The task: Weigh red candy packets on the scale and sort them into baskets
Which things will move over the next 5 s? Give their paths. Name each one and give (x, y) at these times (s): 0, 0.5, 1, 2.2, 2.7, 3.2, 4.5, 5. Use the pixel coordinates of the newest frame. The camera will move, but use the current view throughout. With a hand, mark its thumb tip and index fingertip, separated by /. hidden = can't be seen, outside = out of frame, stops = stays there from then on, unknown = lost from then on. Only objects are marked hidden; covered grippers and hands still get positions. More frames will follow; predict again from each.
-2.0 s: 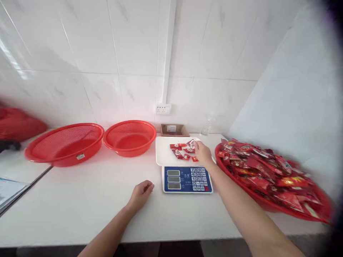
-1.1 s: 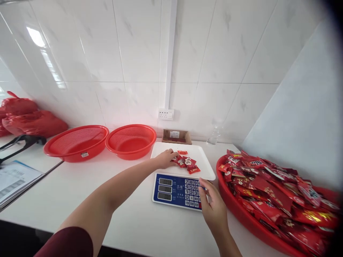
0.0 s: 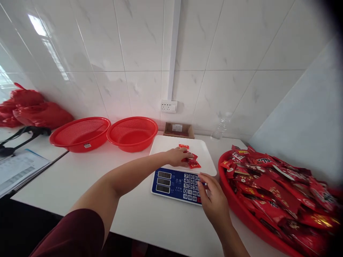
bunch of red and white candy packets: (190, 157) (146, 131) (130, 141) stops
red patterned candy packet: hidden hidden hidden hidden hidden hidden (194, 153) (163, 153)
left hand: (188, 165)/(194, 157) (148, 132)/(149, 131) (132, 150)/(135, 149) (124, 153)/(126, 151) (112, 144)/(103, 131) (67, 143)/(64, 137) (134, 181)/(137, 176) (127, 180)/(130, 176)
right hand: (199, 181)/(196, 175) (185, 160)/(188, 151) (178, 149)/(178, 148) (156, 153)/(157, 146) unknown

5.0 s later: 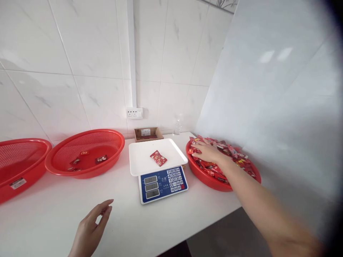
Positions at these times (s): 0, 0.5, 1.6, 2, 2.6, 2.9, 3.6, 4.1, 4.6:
red candy packet with white logo: hidden hidden (164, 155) (158, 154) stops
red candy packet with white logo: hidden hidden hidden hidden hidden (211, 136) (169, 157) stops
left hand: (111, 209)/(112, 202) (117, 207)/(118, 200) (114, 210)/(117, 203) (114, 210)/(117, 203) (119, 209)/(120, 202) (114, 210)/(116, 204) (108, 214)/(113, 209) (114, 217)/(118, 211) (123, 215)/(126, 212)
right hand: (191, 153)/(190, 147) (200, 159)/(193, 152) (166, 150)/(165, 142) (154, 154)/(154, 146) (214, 147)/(212, 143) (214, 134)/(211, 133) (147, 157)/(146, 152) (208, 149)/(204, 147) (195, 158)/(199, 161)

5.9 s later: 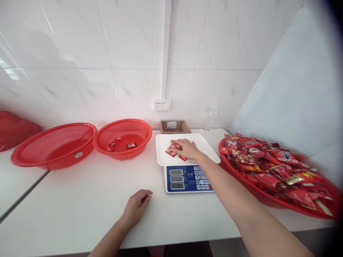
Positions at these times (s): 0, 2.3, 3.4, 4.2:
red plastic basket: (123, 138) hidden (12, 199) (12, 199)
red plastic basket: (55, 146) (55, 146) (123, 141) (120, 144)
bunch of dark red candy packets: (111, 146) hidden (12, 201) (12, 201)
bunch of red and white candy packets: (131, 146) hidden (57, 178) (57, 178)
red patterned candy packet: (172, 151) (172, 151) (172, 151) (137, 132)
right hand: (172, 149)/(172, 142) (222, 190)/(220, 186) stops

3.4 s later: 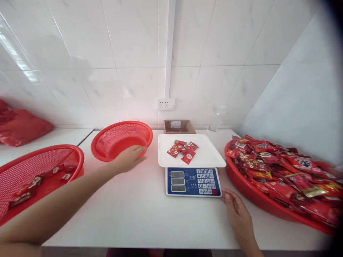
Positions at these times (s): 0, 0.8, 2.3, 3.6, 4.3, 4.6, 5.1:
red plastic basket: (122, 141) (121, 143) hidden (122, 132) stops
red patterned candy packet: (174, 151) (138, 131) hidden (124, 143) stops
red candy packet with white logo: (184, 150) (184, 150) (181, 145) (177, 158) (164, 163) (145, 146) (133, 140)
red candy packet with white logo: (188, 157) (188, 157) (180, 151) (183, 173) (166, 167) (145, 150) (140, 145)
left hand: (147, 156)/(147, 150) (144, 137)/(148, 130) unknown
right hand: (226, 194)/(224, 190) (228, 193)/(224, 189) (180, 150)/(183, 143) (181, 150)/(175, 155) (162, 163)/(163, 153) (176, 161)/(176, 155) (211, 177)/(209, 173)

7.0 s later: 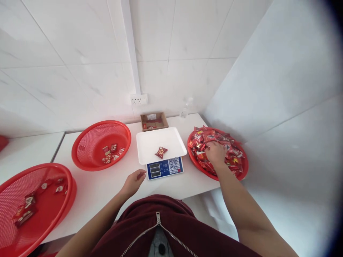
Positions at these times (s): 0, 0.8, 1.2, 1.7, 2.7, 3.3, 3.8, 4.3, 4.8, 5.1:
red candy packet with white logo: (208, 147) (156, 142) stops
red and yellow candy packet: hidden hidden hidden (190, 133) (162, 146) (163, 147) (163, 147) (164, 155) stops
red candy packet with dark lettering: hidden hidden hidden hidden hidden (224, 147) (179, 143) (177, 144) stops
left hand: (146, 176)/(147, 173) (144, 176)/(146, 174) (145, 176)/(146, 175) (145, 178)/(147, 176) (140, 184)/(143, 181) (146, 181)/(149, 179) (144, 182)/(147, 178) (142, 184)/(144, 180) (144, 182)/(146, 179) (145, 183)/(147, 180)
right hand: (210, 147)/(207, 144) (196, 137)/(196, 133) (202, 139)/(199, 135) (187, 134)/(186, 132) (162, 145)/(163, 138) (222, 147)/(224, 144) (180, 146)/(177, 141) (164, 156)/(162, 152) (171, 156)/(169, 149) (171, 154)/(173, 146)

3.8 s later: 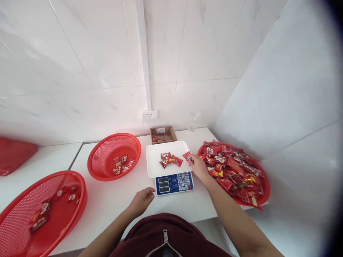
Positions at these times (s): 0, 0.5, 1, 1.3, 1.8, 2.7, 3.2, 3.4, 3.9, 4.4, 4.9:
red and yellow candy packet: (173, 161) (173, 169) (176, 168) (176, 168) (170, 168) hidden hidden (167, 168) stops
red candy packet with dark lettering: (188, 157) (186, 158) (186, 158) (185, 157) (179, 156) stops
left hand: (153, 196)/(156, 192) (151, 198)/(153, 194) (153, 196)/(155, 193) (154, 198)/(156, 195) (153, 197)/(155, 194) (178, 172)/(177, 153) (174, 168)/(169, 153) (164, 174)/(161, 162) (149, 191)/(148, 182) (152, 192)/(154, 188) (161, 195)/(162, 193)
right hand: (190, 160)/(186, 155) (174, 170)/(172, 165) (181, 170)/(179, 163) (180, 168)/(183, 159) (174, 172)/(171, 168) (188, 197)/(183, 195) (189, 193)/(185, 190) (189, 184)/(186, 178) (177, 160)/(178, 152) (195, 167)/(193, 160) (247, 179)/(248, 173)

